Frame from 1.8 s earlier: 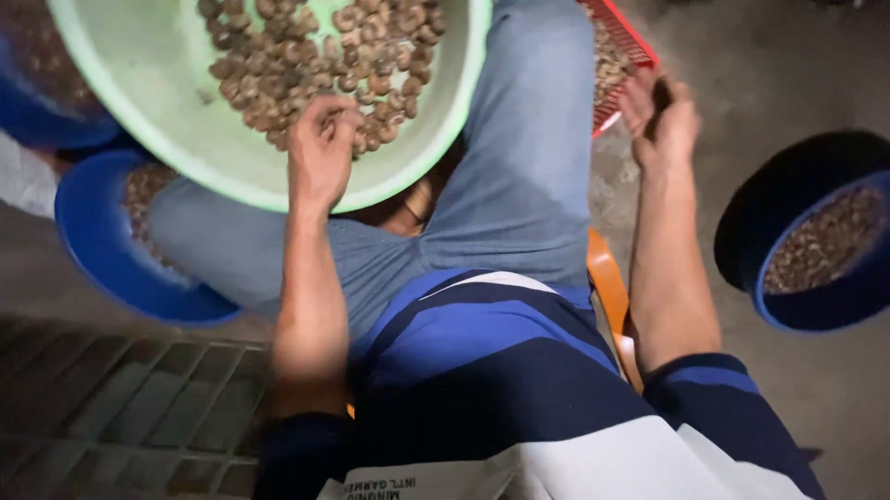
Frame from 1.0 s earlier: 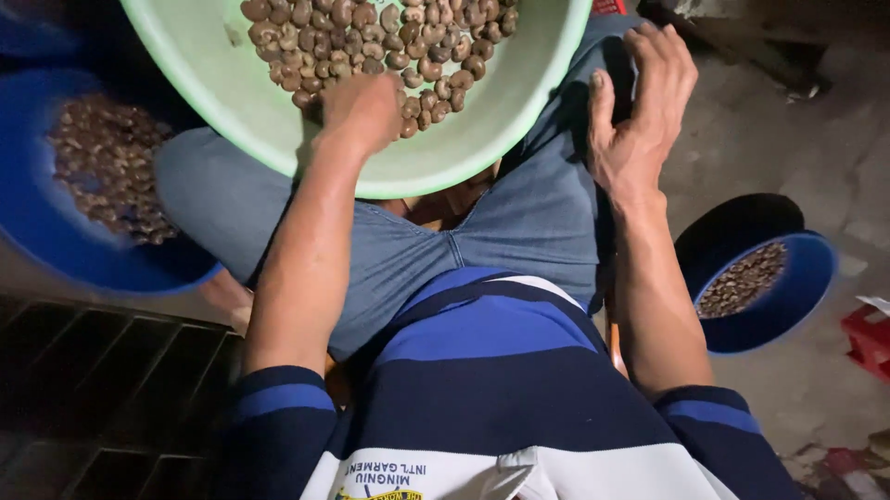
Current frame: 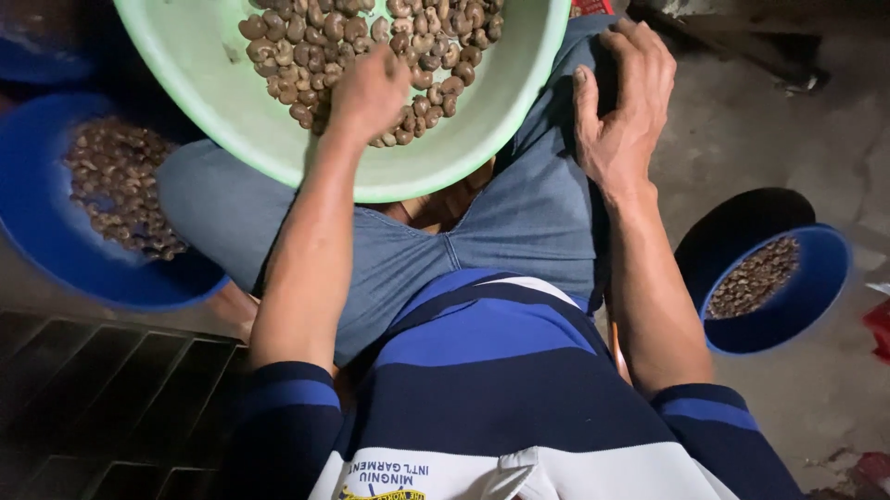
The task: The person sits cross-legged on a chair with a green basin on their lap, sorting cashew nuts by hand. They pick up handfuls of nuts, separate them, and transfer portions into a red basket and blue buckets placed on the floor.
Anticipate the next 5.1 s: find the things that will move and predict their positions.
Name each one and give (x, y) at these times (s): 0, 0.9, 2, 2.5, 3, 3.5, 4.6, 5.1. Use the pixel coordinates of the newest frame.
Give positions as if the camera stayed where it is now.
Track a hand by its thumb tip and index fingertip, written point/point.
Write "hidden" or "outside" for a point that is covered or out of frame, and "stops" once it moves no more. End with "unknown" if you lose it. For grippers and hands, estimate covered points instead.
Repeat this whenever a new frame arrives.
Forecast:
handful of cashew nuts: hidden hidden (282, 36) (262, 81) (291, 54) (301, 42) (360, 70) (385, 77)
left hand: (401, 66)/(388, 49) (378, 58)/(378, 18) outside (211, 27)/(265, 40) (271, 16)/(283, 6) (320, 26)/(331, 21) (376, 74)/(369, 35) (395, 82)/(392, 63)
right hand: (576, 69)/(604, 34) (414, 59)/(398, 27) (435, 38)/(423, 47) (386, 86)/(383, 84) (389, 101)/(385, 81) (367, 108)/(346, 63) (510, 134)/(508, 118) (501, 125)/(502, 114)

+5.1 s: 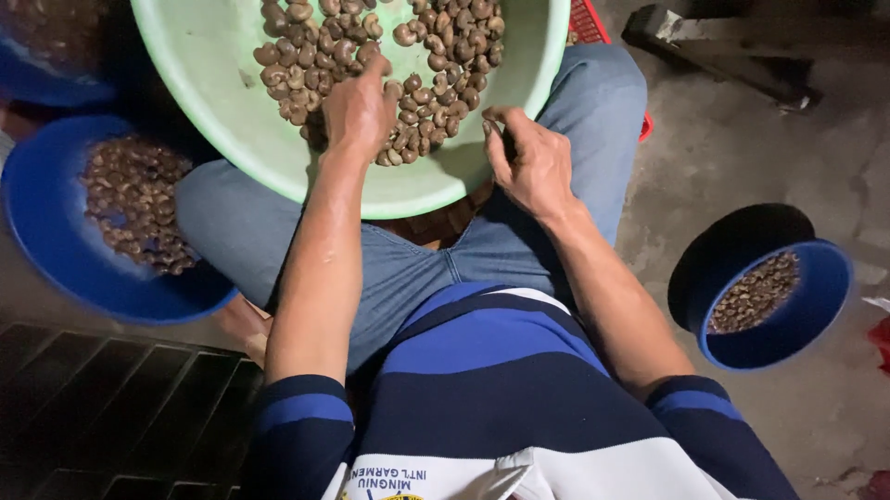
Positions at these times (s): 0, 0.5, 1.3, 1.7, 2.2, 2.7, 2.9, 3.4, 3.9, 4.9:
handful of cashew nuts: (381, 86) (359, 76) (364, 61) (372, 65) (358, 94) (364, 84) (369, 86) (368, 86) (380, 94) (396, 101)
left hand: (390, 91)/(387, 73) (360, 78)/(352, 48) (365, 60)/(371, 37) (378, 72)/(379, 48) (365, 98)/(366, 74) (369, 85)/(370, 67) (369, 91)/(372, 71) (370, 93)/(372, 75) (381, 104)/(390, 97) (397, 118)/(401, 109)
right hand: (491, 129)/(493, 118) (494, 131)/(495, 118) (494, 137)/(493, 120) (487, 137)/(486, 127) (460, 112)/(461, 53) (452, 133)/(451, 92) (423, 145)/(428, 139) (452, 110)/(447, 84) (463, 136)/(456, 119) (481, 110)/(478, 84)

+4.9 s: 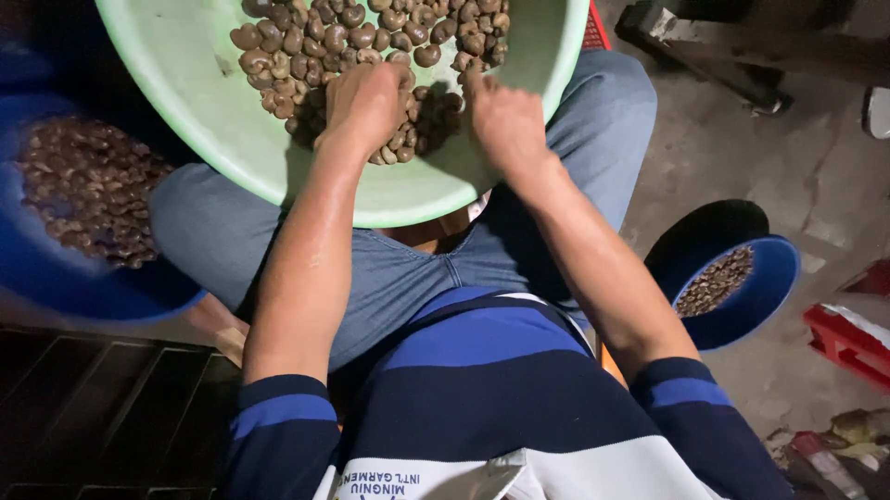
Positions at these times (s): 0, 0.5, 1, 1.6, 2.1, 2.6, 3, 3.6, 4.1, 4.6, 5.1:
handful of cashew nuts: (398, 83) (401, 81) (398, 77) (395, 72) (386, 60) (383, 76) stops
left hand: (398, 103)/(402, 92) (405, 92)/(403, 92) (414, 69)/(398, 92) (412, 72)/(405, 69) (388, 70)/(393, 53) (378, 86)/(384, 68) (384, 74)/(384, 59) (394, 52)/(388, 78) (400, 62)/(397, 62) (402, 59)/(392, 53) (373, 20)/(407, 75)
right hand: (484, 98)/(483, 70) (463, 79)/(476, 57) (413, 113)/(419, 106) (483, 64)/(504, 9) (425, 146)/(391, 110) (456, 51)/(448, 20) (438, 58)/(439, 35) (450, 60)/(429, 75) (449, 34)/(469, 1) (438, 54)/(463, 24) (387, 128)/(379, 61)

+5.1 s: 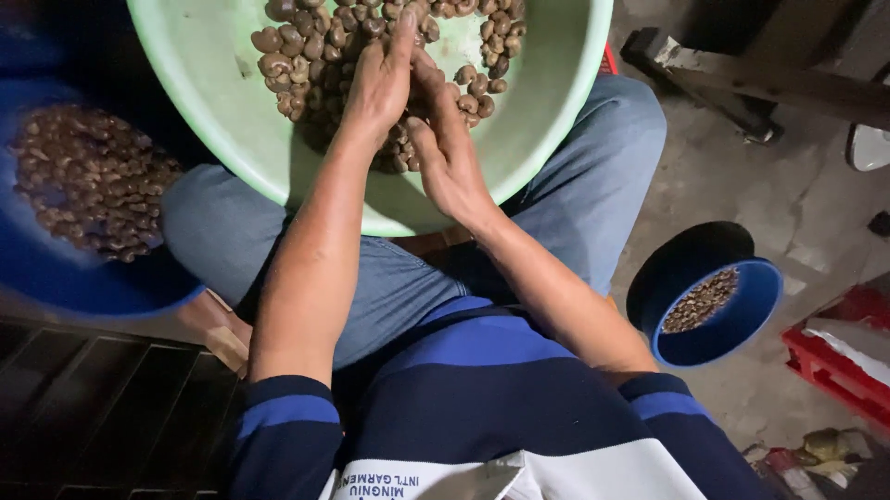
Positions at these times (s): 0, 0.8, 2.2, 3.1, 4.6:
handful of cashew nuts: (412, 72) (425, 59) (410, 59) (409, 67) (429, 98)
left hand: (406, 20)/(430, 77) (438, 29)/(447, 51) (431, 49)/(437, 62) (429, 59)/(424, 56) (435, 89)/(417, 73)
right hand: (412, 126)/(410, 60) (453, 170)/(448, 132) (543, 21)/(528, 48) (508, 65)/(493, 54) (479, 79)/(457, 98)

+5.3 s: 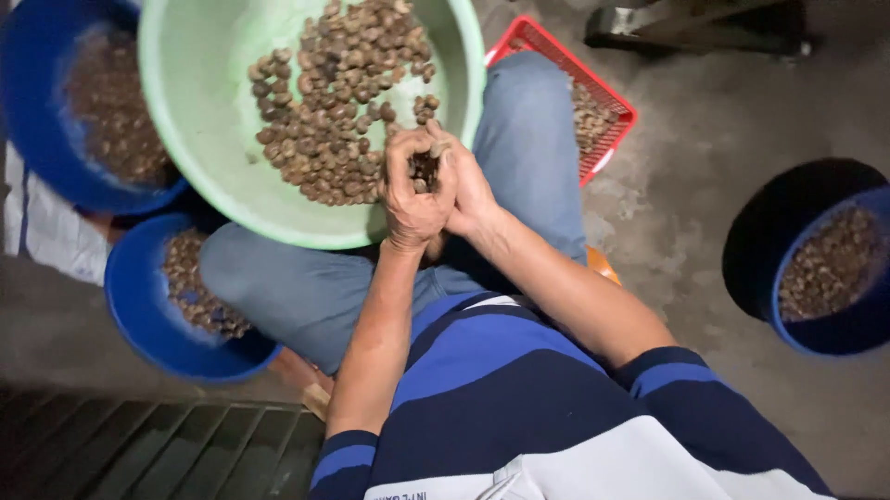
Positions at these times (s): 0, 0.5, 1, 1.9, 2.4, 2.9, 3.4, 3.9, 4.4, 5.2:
handful of cashew nuts: (423, 167) (656, 142) (594, 140) hidden hidden hidden hidden hidden hidden hidden
left hand: (453, 150)/(433, 145) (694, 130)/(706, 103) (480, 118)/(482, 106) (288, 120)/(281, 112) (278, 107)/(265, 91) (267, 89)/(253, 78) (270, 88)/(256, 77) (250, 67)/(243, 51) (257, 72)/(248, 58) (250, 81)/(249, 62)
right hand: (436, 126)/(420, 140) (677, 92)/(640, 85) (619, 122)/(604, 126) (392, 85)/(382, 60) (315, 138)/(303, 88) (304, 83)/(292, 64) (293, 57)/(279, 41) (268, 100)/(249, 61) (336, 109)/(325, 68) (357, 42)/(371, 55)

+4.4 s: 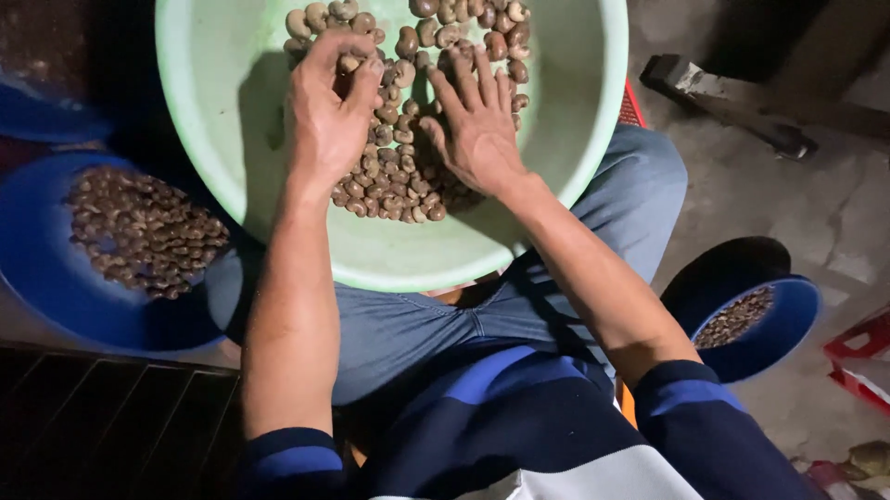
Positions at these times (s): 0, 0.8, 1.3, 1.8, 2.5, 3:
right hand: (427, 120)/(433, 68) (453, 22)/(462, 43) (460, 88)/(443, 81) (476, 5)/(494, 9) (482, 44)/(487, 24) (478, 29)/(477, 33)

